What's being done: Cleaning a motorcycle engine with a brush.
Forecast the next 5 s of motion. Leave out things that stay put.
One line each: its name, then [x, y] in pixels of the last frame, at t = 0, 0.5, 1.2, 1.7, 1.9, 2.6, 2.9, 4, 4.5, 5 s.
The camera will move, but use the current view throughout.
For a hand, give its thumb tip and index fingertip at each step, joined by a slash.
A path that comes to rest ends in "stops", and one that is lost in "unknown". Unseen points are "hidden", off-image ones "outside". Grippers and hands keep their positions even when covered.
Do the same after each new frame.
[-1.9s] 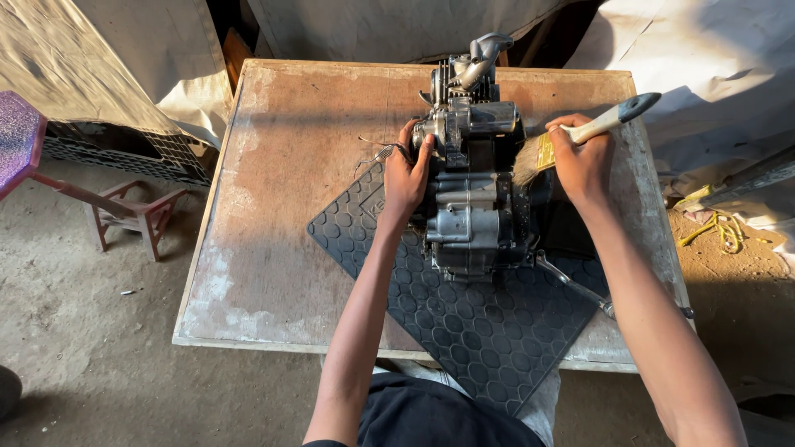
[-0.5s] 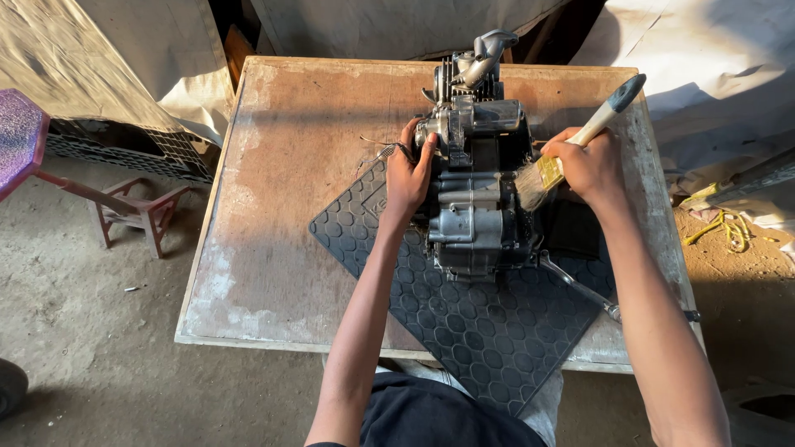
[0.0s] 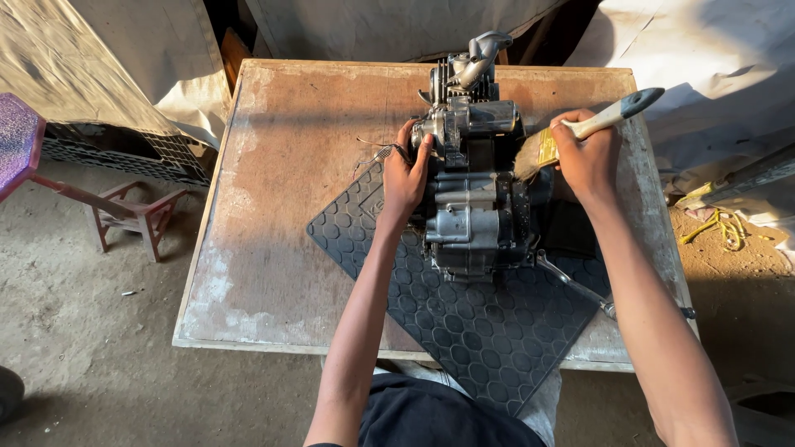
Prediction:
paintbrush with cream handle and dark tip: [583, 130] [576, 141] [596, 193] [587, 169] [565, 137] [552, 129] [555, 130] [573, 141] [584, 133] [567, 136]
left hand: [430, 139]/[421, 122] [429, 136]/[420, 120] [425, 138]/[416, 124] [427, 140]/[418, 124] [428, 138]/[419, 122] [428, 139]/[419, 122] [427, 140]/[419, 123] [428, 143]/[420, 126] [426, 143]/[418, 125] [422, 171]/[393, 161]
right hand: [555, 126]/[552, 123] [553, 134]/[551, 124] [566, 187]/[565, 174] [558, 159]/[559, 149] [540, 137]/[544, 130] [528, 128]/[525, 125] [538, 127]/[538, 125] [543, 131]/[543, 129] [568, 128]/[570, 125] [550, 127]/[554, 125]

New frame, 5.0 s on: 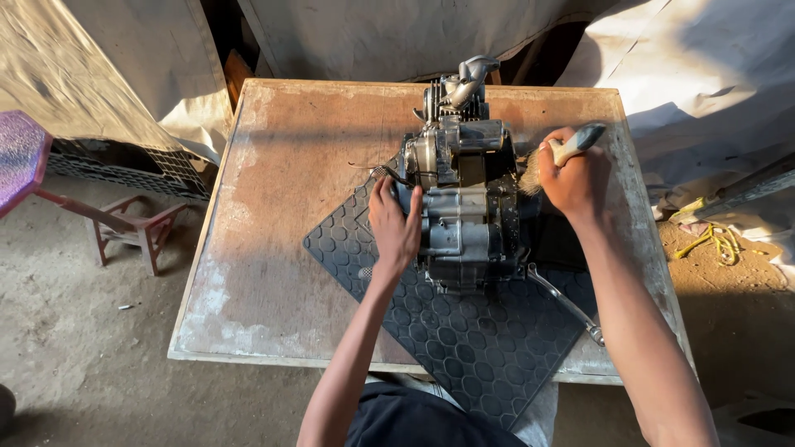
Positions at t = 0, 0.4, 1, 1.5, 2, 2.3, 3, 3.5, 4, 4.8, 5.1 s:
paintbrush with cream handle and dark tip: [559, 155] [561, 154] [570, 161] [550, 168] [553, 172] [580, 156] [559, 158] [595, 152] [582, 166] [554, 164] [577, 155]
left hand: [420, 188]/[392, 178] [476, 163]/[452, 123] [471, 158]/[458, 125] [468, 157]/[455, 126] [443, 140]/[429, 121] [412, 134]/[429, 139] [410, 137]/[421, 154] stops
right hand: [543, 147]/[547, 145] [541, 152]/[544, 150] [546, 155]/[541, 152] [518, 169]/[511, 164] [516, 165]/[528, 158] [555, 147]/[573, 154] [567, 146]/[564, 143] [603, 138]/[600, 147] [587, 147]/[587, 155] [523, 171]/[536, 182] [549, 160]/[559, 177]

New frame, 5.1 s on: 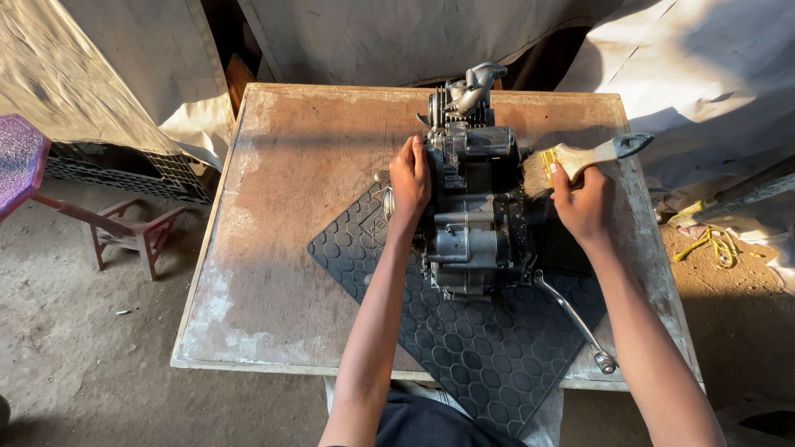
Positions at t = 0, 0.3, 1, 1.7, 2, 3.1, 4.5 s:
paintbrush with cream handle and dark tip: [583, 159] [558, 170] [585, 169] [598, 171] [588, 171] [598, 176] [578, 183]
right hand: [555, 163]/[564, 181] [525, 173]/[538, 197] [567, 167]/[572, 167] [571, 164]/[571, 188] [562, 171]/[563, 182] [568, 180]/[579, 163] [549, 186]/[562, 172]

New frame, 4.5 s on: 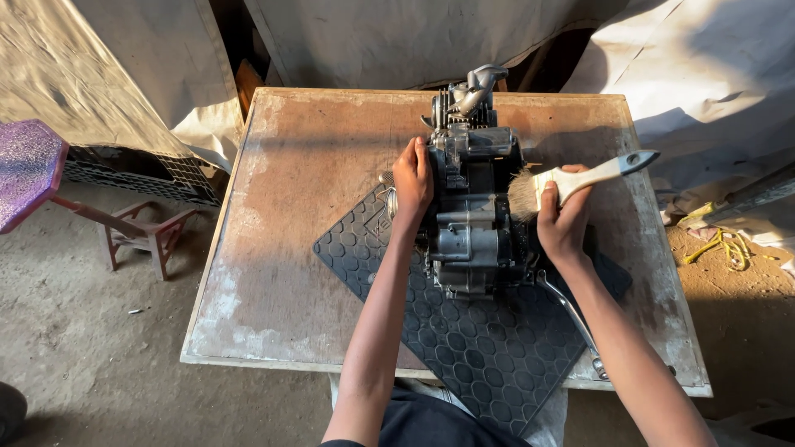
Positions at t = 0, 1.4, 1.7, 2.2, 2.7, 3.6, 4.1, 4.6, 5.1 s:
paintbrush with cream handle and dark tip: [580, 181] [574, 180] [569, 181] [559, 181] [585, 174] [580, 184] [569, 188] [557, 191] [560, 191]
right hand: [551, 184]/[564, 171] [547, 186]/[561, 171] [544, 184]/[556, 171] [532, 187]/[548, 170] [559, 178]/[574, 163] [556, 184]/[567, 170] [544, 189]/[554, 176] [533, 193]/[544, 178] [534, 193]/[545, 178]

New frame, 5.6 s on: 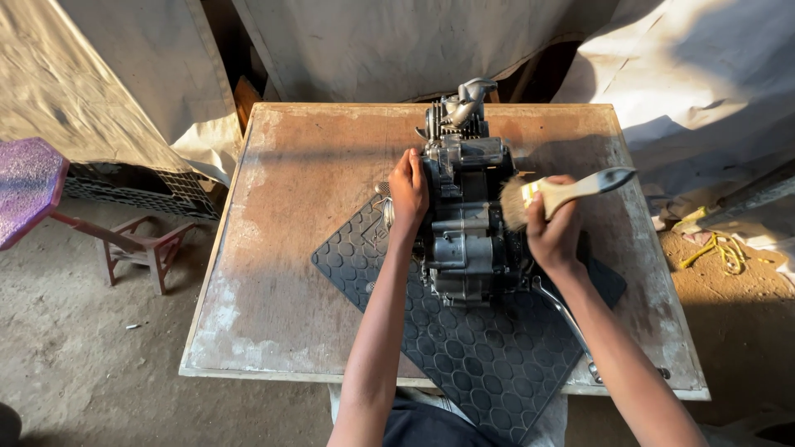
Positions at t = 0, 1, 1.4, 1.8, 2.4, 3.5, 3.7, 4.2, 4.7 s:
paintbrush with cream handle and dark tip: [565, 194] [575, 178] [553, 191] [558, 188] [555, 181] [577, 176] [551, 189] [545, 192] [538, 197]
right hand: [539, 194]/[551, 180] [542, 184]/[564, 173] [523, 187]/[538, 178] [531, 188]/[538, 186] [533, 187]/[537, 183] [558, 179]/[569, 172] [529, 200]/[541, 189] [525, 194]/[542, 194] [522, 200]/[544, 202]

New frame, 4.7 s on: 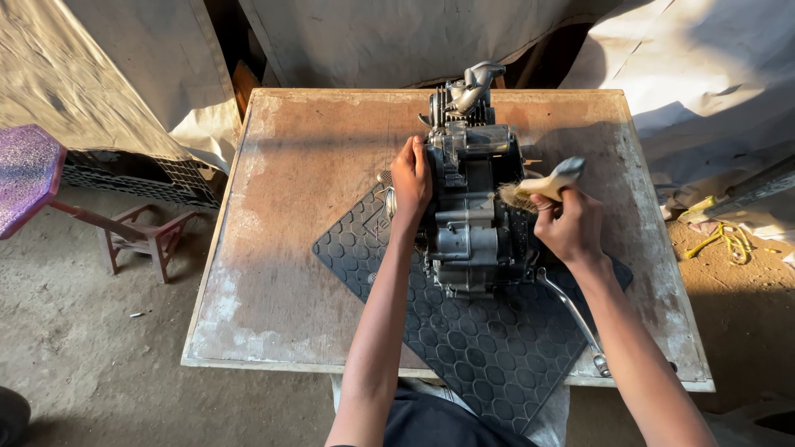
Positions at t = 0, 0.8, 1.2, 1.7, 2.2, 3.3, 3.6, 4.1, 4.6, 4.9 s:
paintbrush with cream handle and dark tip: [543, 187] [554, 181] [560, 176] [552, 176] [548, 179] [552, 176] [546, 176] [534, 173] [539, 179] [530, 181]
right hand: [527, 191]/[549, 193] [530, 193]/[539, 190] [533, 185]/[547, 176] [529, 189]/[539, 188] [522, 191]/[530, 191] [532, 190]/[539, 184] [524, 189]/[533, 177] [510, 187]/[525, 169] [518, 194]/[533, 171] [515, 200]/[524, 179]

